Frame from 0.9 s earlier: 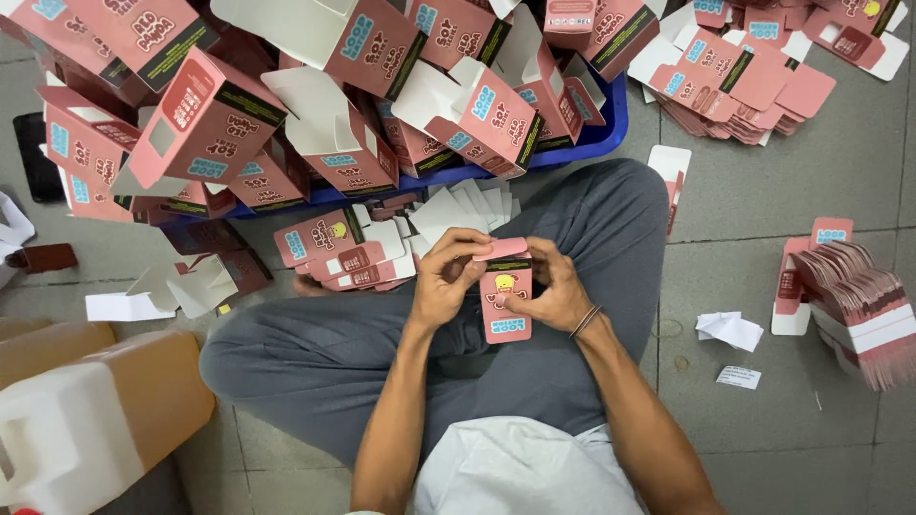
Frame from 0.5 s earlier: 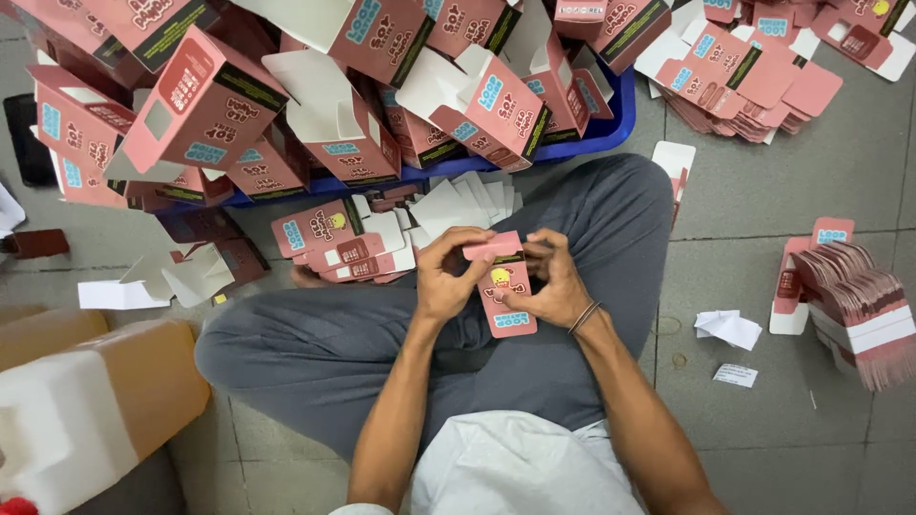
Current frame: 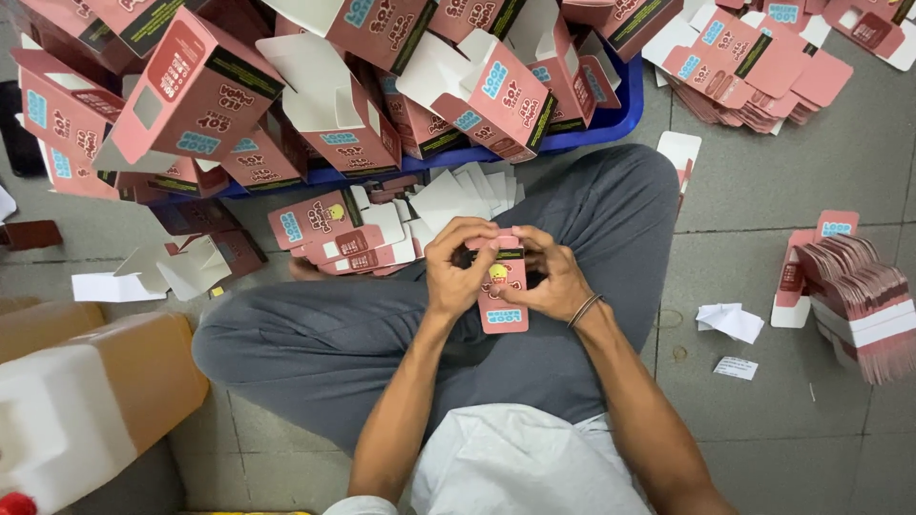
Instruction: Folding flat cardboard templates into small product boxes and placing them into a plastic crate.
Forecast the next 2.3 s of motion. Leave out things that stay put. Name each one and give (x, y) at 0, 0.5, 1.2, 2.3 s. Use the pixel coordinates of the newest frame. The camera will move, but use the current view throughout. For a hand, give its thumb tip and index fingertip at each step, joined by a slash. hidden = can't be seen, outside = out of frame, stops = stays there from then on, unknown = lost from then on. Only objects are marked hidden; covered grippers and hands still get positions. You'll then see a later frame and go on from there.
pink cardboard product box: (502, 282) (503, 287) (518, 289) (610, 261)
left hand: (499, 243)/(498, 236) (514, 253)/(516, 240) (511, 268)/(506, 219) (472, 232)/(452, 190)
right hand: (499, 291)/(513, 228) (496, 284)/(514, 231) (518, 260)/(533, 215) (608, 289)/(648, 232)

